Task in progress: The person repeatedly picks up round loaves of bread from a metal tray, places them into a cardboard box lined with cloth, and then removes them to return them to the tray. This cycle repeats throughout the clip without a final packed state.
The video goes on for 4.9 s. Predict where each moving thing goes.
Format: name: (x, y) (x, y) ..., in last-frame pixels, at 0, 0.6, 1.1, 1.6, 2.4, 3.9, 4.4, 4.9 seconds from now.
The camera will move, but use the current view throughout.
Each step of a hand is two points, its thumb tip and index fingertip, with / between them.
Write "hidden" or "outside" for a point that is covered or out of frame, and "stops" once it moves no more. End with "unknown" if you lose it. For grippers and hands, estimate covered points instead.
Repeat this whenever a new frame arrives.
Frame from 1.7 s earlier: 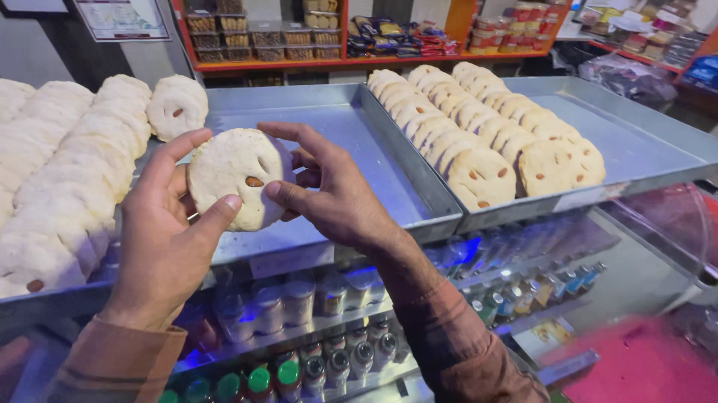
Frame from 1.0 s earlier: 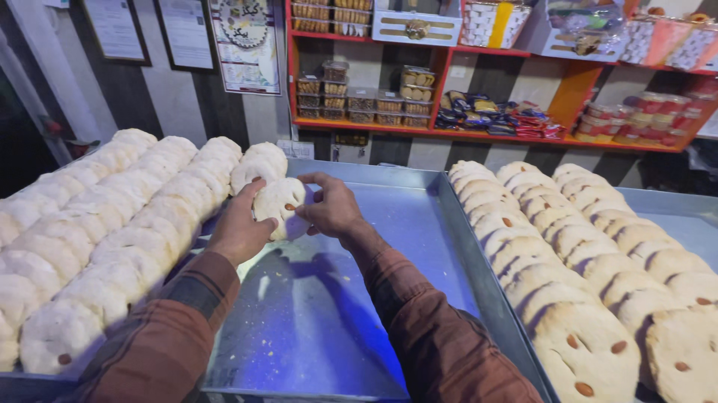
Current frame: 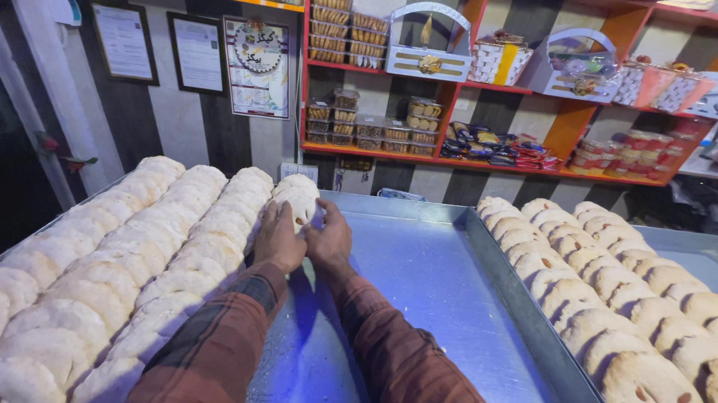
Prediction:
left hand: (302, 231)/(285, 204) (304, 253)/(293, 217) (311, 234)/(297, 222) (318, 248)/(302, 216) (327, 247)/(324, 228) outside outside outside
right hand: (307, 225)/(318, 200) (303, 233)/(322, 217) (312, 236)/(322, 226) (317, 235)/(333, 226) (339, 239)/(343, 227) outside outside unknown

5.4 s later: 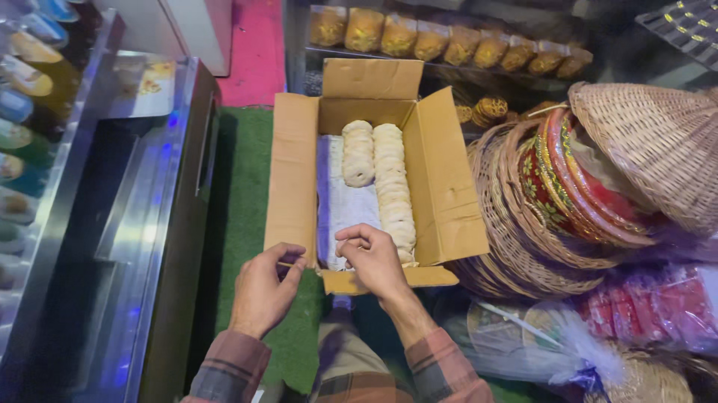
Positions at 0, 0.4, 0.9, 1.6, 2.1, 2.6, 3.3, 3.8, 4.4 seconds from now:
round pale almond-topped bread: (358, 175) (358, 175) (358, 175) (362, 177) (359, 183) (355, 188) (353, 196) (360, 198) (362, 194)
left hand: (302, 263)/(305, 254) (358, 191)/(359, 212) (367, 228)/(361, 221) (354, 183)/(349, 177) (355, 186)/(352, 178) (353, 192)/(343, 182) (361, 185)/(346, 184) (365, 185)/(356, 180) (369, 190)/(356, 175)
right hand: (343, 247)/(338, 239) (388, 204)/(387, 219) (389, 226)/(387, 222) (378, 173)/(375, 165) (373, 178)/(374, 167) (364, 180)/(364, 176) (364, 185)/(368, 188) (369, 181)/(369, 176) (377, 185)/(378, 173)

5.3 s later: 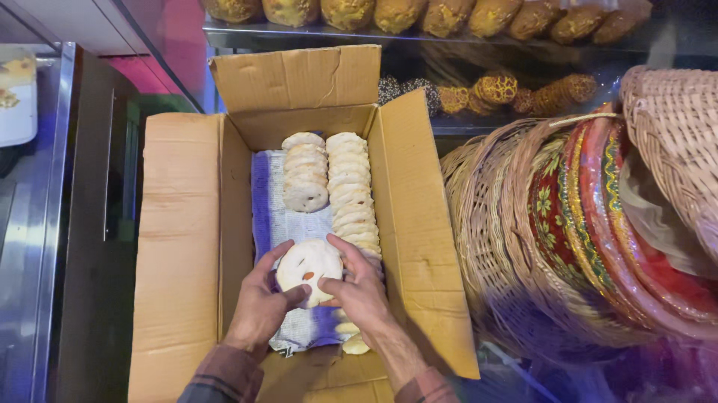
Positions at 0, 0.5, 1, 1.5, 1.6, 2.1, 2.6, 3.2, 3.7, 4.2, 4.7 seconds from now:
round pale almond-topped bread: (309, 272) (301, 334) outside outside outside hidden hidden hidden hidden hidden hidden
left hand: (310, 290)/(293, 244) (303, 356)/(284, 286) outside/(137, 383) outside outside unknown
right hand: (323, 284)/(328, 236) (320, 351)/(320, 283) outside/(218, 375) outside outside unknown

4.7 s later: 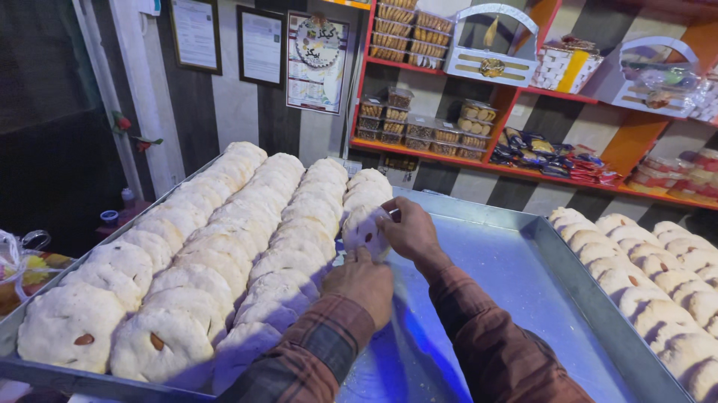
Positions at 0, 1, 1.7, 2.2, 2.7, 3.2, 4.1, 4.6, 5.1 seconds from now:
left hand: (379, 289)/(373, 278) (371, 274)/(363, 243) (376, 281)/(364, 248) (377, 280)/(367, 248) (380, 280)/(369, 246) (399, 270)/(391, 258) (502, 378)/(500, 384) outside outside
right hand: (379, 221)/(382, 211) (377, 220)/(384, 198) (378, 223)/(392, 205) (377, 234)/(392, 216) (390, 235)/(402, 219) (445, 250)/(430, 247) (565, 374)/(533, 350) outside outside

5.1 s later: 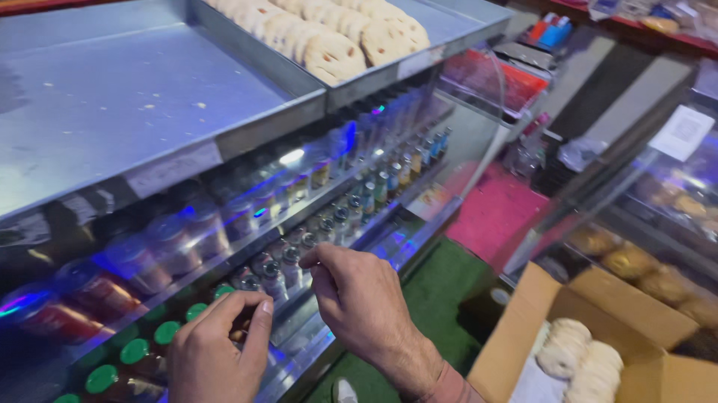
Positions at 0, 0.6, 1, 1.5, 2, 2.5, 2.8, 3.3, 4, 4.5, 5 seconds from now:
round pale almond-topped bread: (556, 362) (556, 362) (556, 362) (556, 362) (556, 362) (556, 362) (557, 367) (560, 366) (543, 371) (542, 391) outside
left hand: (265, 304)/(269, 305) (466, 348)/(439, 371) (587, 384)/(576, 365) (604, 394)/(595, 378) (564, 385)/(559, 376) (543, 369)/(534, 347) (545, 369)/(537, 347) (557, 374)/(549, 352) (541, 372)/(537, 359) (546, 381)/(542, 375) outside/(534, 390)
right hand: (323, 276)/(304, 268) (511, 343)/(519, 370) (613, 393)/(613, 388) outside (585, 401)/(580, 397) (581, 383)/(580, 374) (579, 378)/(578, 370) (581, 375)/(584, 364) (567, 373)/(565, 366) (566, 382)/(566, 380) outside

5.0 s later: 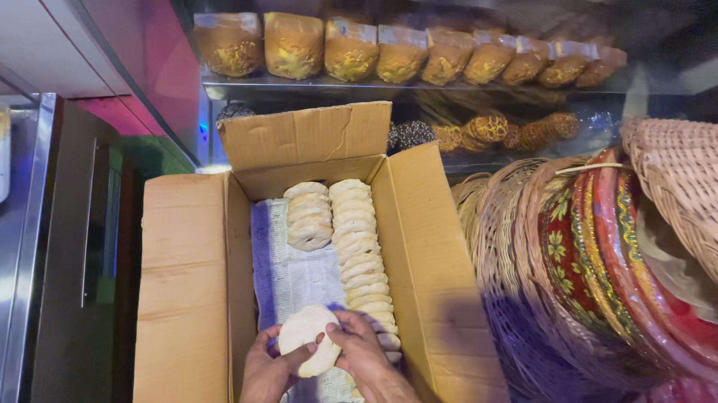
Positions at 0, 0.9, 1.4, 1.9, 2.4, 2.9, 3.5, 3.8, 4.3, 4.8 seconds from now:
round pale almond-topped bread: (310, 340) (326, 377) (336, 397) outside outside outside hidden hidden hidden hidden
left hand: (313, 344)/(288, 329) (327, 383)/(303, 350) (324, 396)/(301, 357) outside outside outside unknown
right hand: (328, 325)/(331, 314) (348, 373)/(346, 345) outside/(362, 367) outside/(358, 400) outside outside unknown

